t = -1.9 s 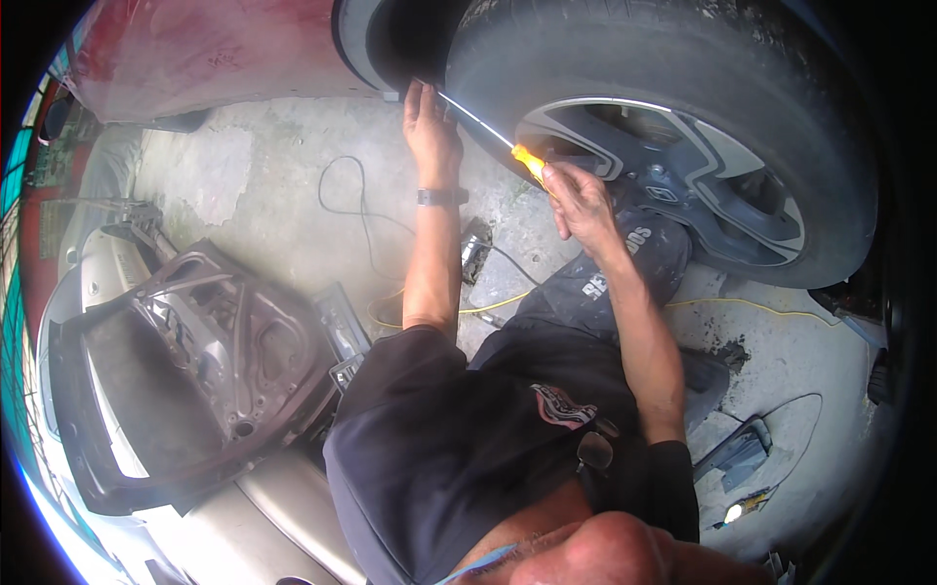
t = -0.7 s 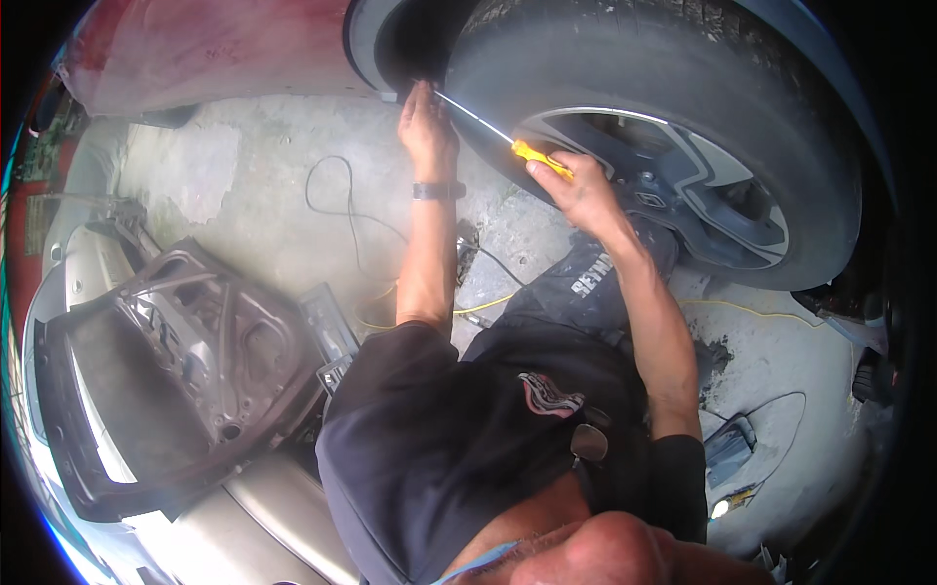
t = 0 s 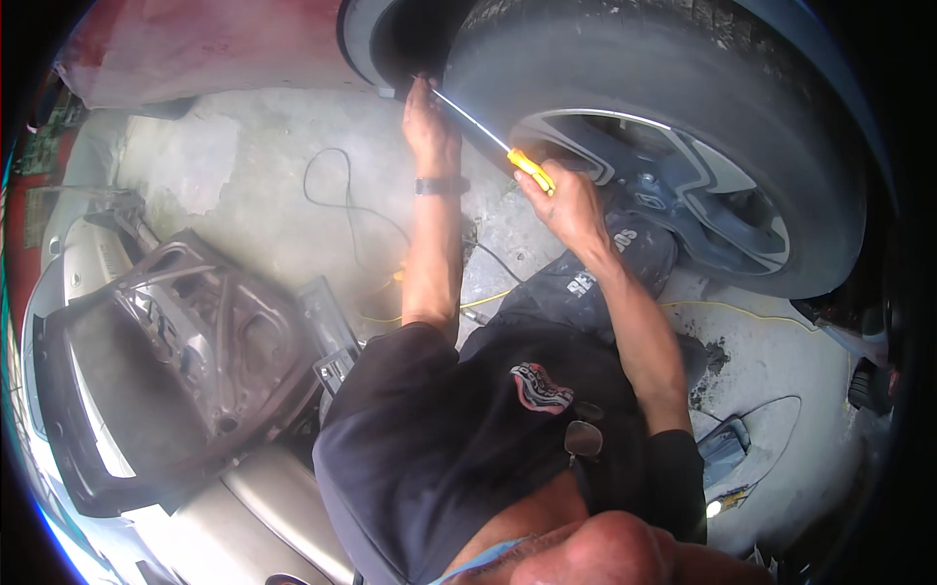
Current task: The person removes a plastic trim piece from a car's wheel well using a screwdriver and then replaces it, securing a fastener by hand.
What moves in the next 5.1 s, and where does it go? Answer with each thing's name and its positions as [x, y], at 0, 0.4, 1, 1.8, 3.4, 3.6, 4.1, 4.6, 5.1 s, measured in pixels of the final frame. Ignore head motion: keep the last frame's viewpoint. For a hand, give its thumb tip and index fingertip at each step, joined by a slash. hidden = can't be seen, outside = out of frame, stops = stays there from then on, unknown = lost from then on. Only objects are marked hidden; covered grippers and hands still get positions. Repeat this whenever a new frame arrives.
yellow-handled screwdriver: [507, 149] [510, 149] [508, 149] [508, 142] [519, 152] [512, 146] [509, 151] [600, 276] [674, 336]
left hand: [417, 79]/[423, 74] [417, 81]/[424, 75] [415, 78]/[423, 75] [414, 78]/[426, 77] [411, 79]/[437, 78] [408, 77]/[434, 74] [410, 75]/[433, 70] [647, 186]/[643, 166] unknown
right hand: [518, 170]/[536, 175] [523, 170]/[544, 185] [520, 173]/[535, 185] [526, 170]/[535, 158] [528, 172]/[543, 175] [523, 171]/[543, 164] [532, 165]/[517, 175] [612, 294]/[596, 290] [669, 356]/[658, 344]

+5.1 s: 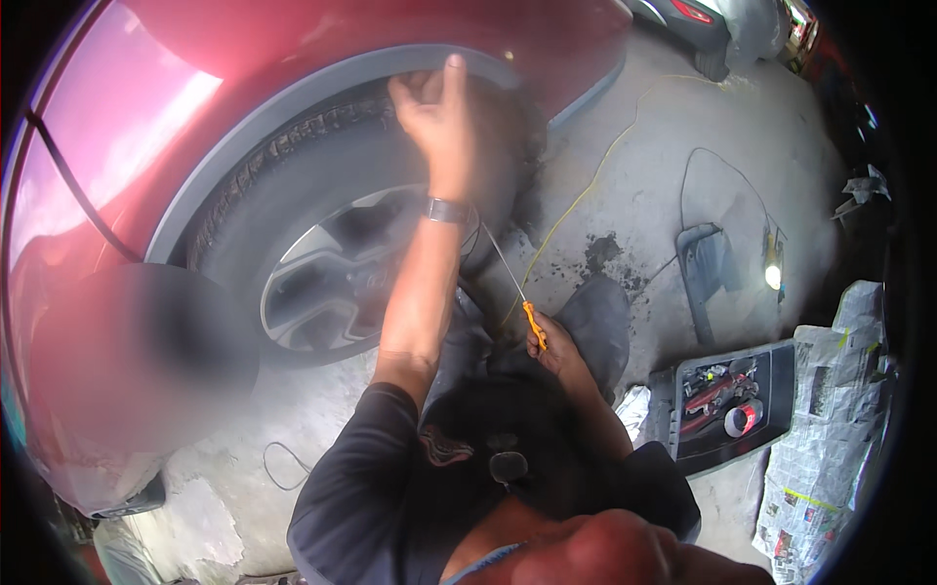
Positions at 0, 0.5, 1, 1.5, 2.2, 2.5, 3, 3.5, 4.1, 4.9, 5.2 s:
yellow-handled screwdriver: [523, 300] [518, 301] [519, 302] [526, 301] [527, 338] hidden hidden hidden hidden hidden hidden
gray curved plastic wheel arch trim: [293, 99] [293, 99] [293, 99] [293, 99] [293, 99] [293, 99] [274, 134] [288, 168] [330, 153] [295, 186] [235, 246]
left hand: [458, 63]/[419, 57] [454, 62]/[425, 66] [449, 68]/[427, 79] [462, 81]/[438, 85] [449, 152]/[428, 61] [430, 141]/[415, 61] [423, 84]/[420, 66] [462, 164]/[463, 110] [268, 193]/[230, 167] [233, 227]/[182, 215] [245, 264]/[189, 260]
right hand: [537, 313]/[523, 318] [530, 315]/[517, 320] [531, 317]/[518, 321] [537, 316]/[524, 318] [551, 326]/[557, 334] [513, 190]/[544, 178] [473, 103]/[489, 76] [511, 162]/[534, 135] [501, 141]/[529, 110] [439, 146]/[470, 112] [453, 167]/[491, 128]

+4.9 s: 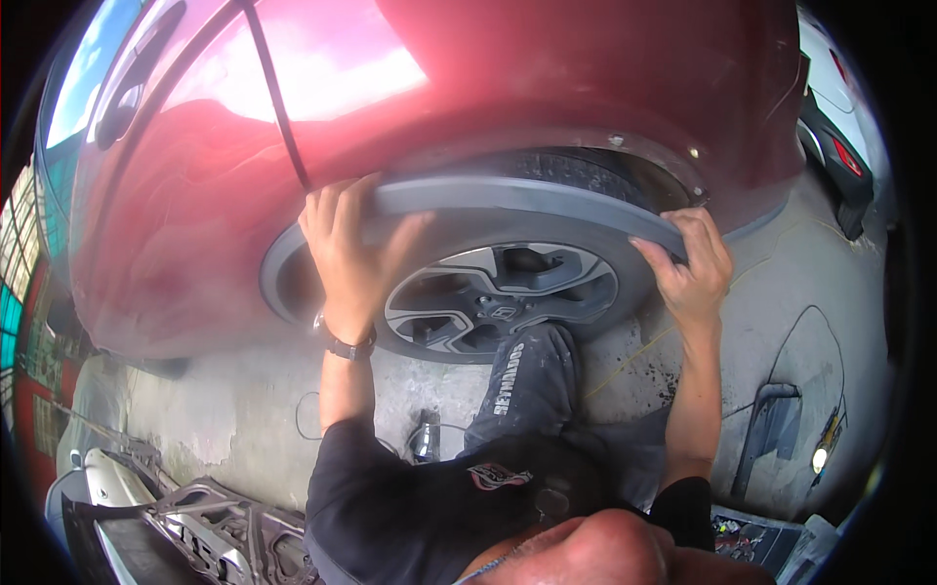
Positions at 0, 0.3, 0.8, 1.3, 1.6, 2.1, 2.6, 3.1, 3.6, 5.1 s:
gray curved plastic wheel arch trim: [468, 193] [385, 222] [420, 280] [409, 332] [395, 341] [417, 361] [403, 365] [409, 390] [450, 406] [483, 402]
small white plastic fastener clip: hidden hidden [464, 385] [464, 385] [464, 385] [464, 385] [464, 385] [464, 385] [464, 385] [414, 362]
left hand: [424, 216]/[381, 181] [423, 257]/[372, 227] [436, 299]/[382, 259] [430, 354]/[372, 299] [235, 311]/[251, 275] [250, 285]/[281, 278] [255, 293]/[277, 287] [277, 284]/[279, 284] [253, 287]/[264, 281] [392, 411]/[435, 367]
right hand: [633, 239]/[670, 223] [641, 266]/[683, 248] [668, 329]/[705, 314] [677, 412]/[702, 406] [671, 443]/[700, 424] [643, 502]/[692, 445] [663, 502]/[692, 445] [657, 485]/[689, 441] [647, 491]/[679, 456] [667, 464]/[673, 461]

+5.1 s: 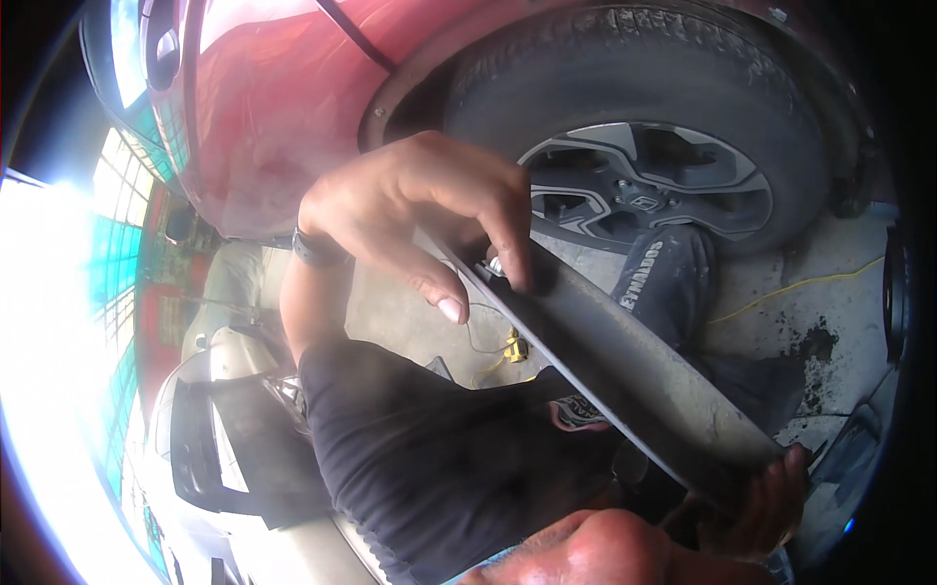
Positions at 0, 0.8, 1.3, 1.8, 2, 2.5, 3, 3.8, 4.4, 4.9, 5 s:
gray curved plastic wheel arch trim: [578, 329] [535, 306] [500, 304] [492, 308] [497, 344] [529, 342] [539, 342] [547, 429] [575, 376] [577, 377] [558, 356]
small white plastic fastener clip: [496, 265] [519, 301] [511, 330] [502, 326] [490, 321] [503, 302] [510, 296] [502, 291] [497, 287] [506, 293] [529, 286]
left hand: [453, 327]/[520, 277] [508, 328]/[469, 256] [513, 328]/[464, 270] [516, 331]/[469, 265] [518, 331]/[469, 260] [514, 278]/[469, 263] [513, 250]/[468, 256] [445, 269]/[424, 234] [511, 309]/[457, 242] [510, 323]/[445, 243] [501, 309]/[449, 246]
right hand: [745, 487]/[753, 482] [787, 509]/[805, 462] [546, 321]/[515, 294] [534, 318]/[512, 304] [521, 314]/[504, 301] [529, 305]/[501, 290] [528, 310]/[501, 284] [498, 302]/[490, 300] [527, 318]/[519, 293] [538, 316]/[545, 296] [550, 307]/[552, 279]

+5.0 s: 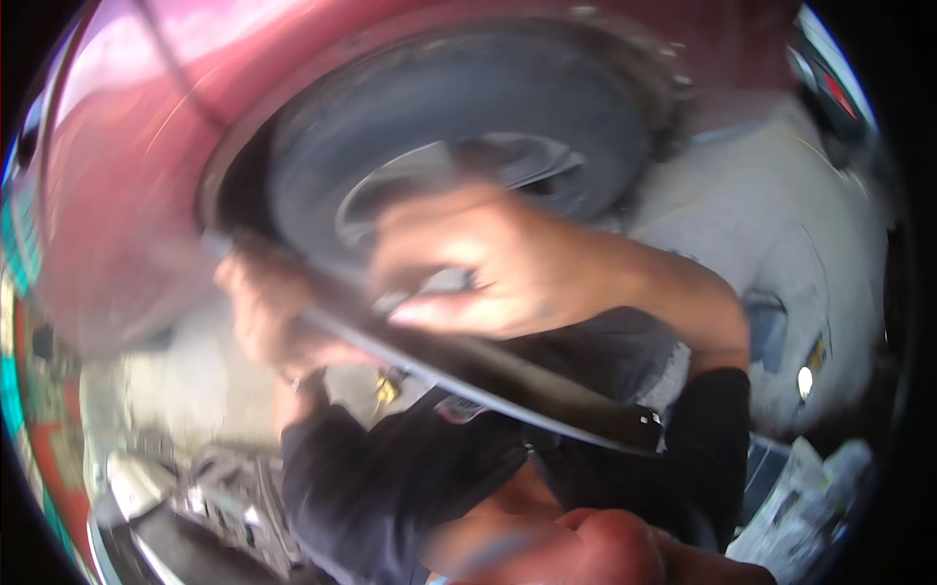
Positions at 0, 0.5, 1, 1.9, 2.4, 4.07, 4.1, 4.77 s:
gray curved plastic wheel arch trim: [432, 363] [405, 371] [406, 363] [406, 402] [489, 420] [515, 199] [514, 201] [502, 202]
small white plastic fastener clip: [385, 306] [377, 329] [386, 310] hidden hidden hidden hidden hidden
left hand: [365, 336]/[301, 293] [350, 323]/[311, 299] [313, 288]/[302, 297] [310, 279]/[282, 265] [337, 236]/[294, 217] [367, 229]/[298, 165] stops
right hand: [410, 315]/[404, 291] [409, 325]/[384, 312] [417, 316]/[395, 297] [425, 306]/[432, 289] [738, 385]/[742, 394] [681, 97]/[693, 91] stops

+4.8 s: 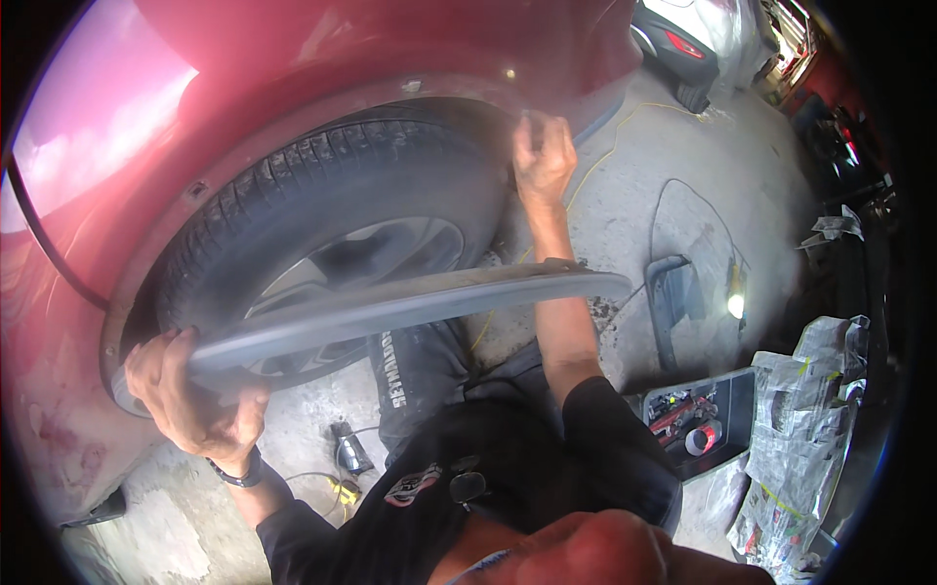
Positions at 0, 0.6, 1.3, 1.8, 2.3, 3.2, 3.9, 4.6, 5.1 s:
gray curved plastic wheel arch trim: [381, 307] [383, 269] [200, 227] [393, 99] [353, 150] [242, 133] [220, 160] [320, 142] [389, 98]
left hand: [271, 376]/[181, 328] [271, 363]/[175, 309] [158, 363]/[105, 372] [146, 412]/[131, 415] [156, 408]/[138, 410] [234, 384]/[218, 396] [223, 387]/[222, 397] [225, 388]/[223, 394] [329, 398]/[324, 402]
right hand: [523, 122]/[532, 113] [580, 230]/[582, 227] [506, 313]/[512, 316] [579, 151]/[607, 136] [508, 160]/[524, 135] [552, 96]/[578, 76] [545, 124]/[570, 106] [594, 178]/[611, 148] [651, 304]/[663, 303]

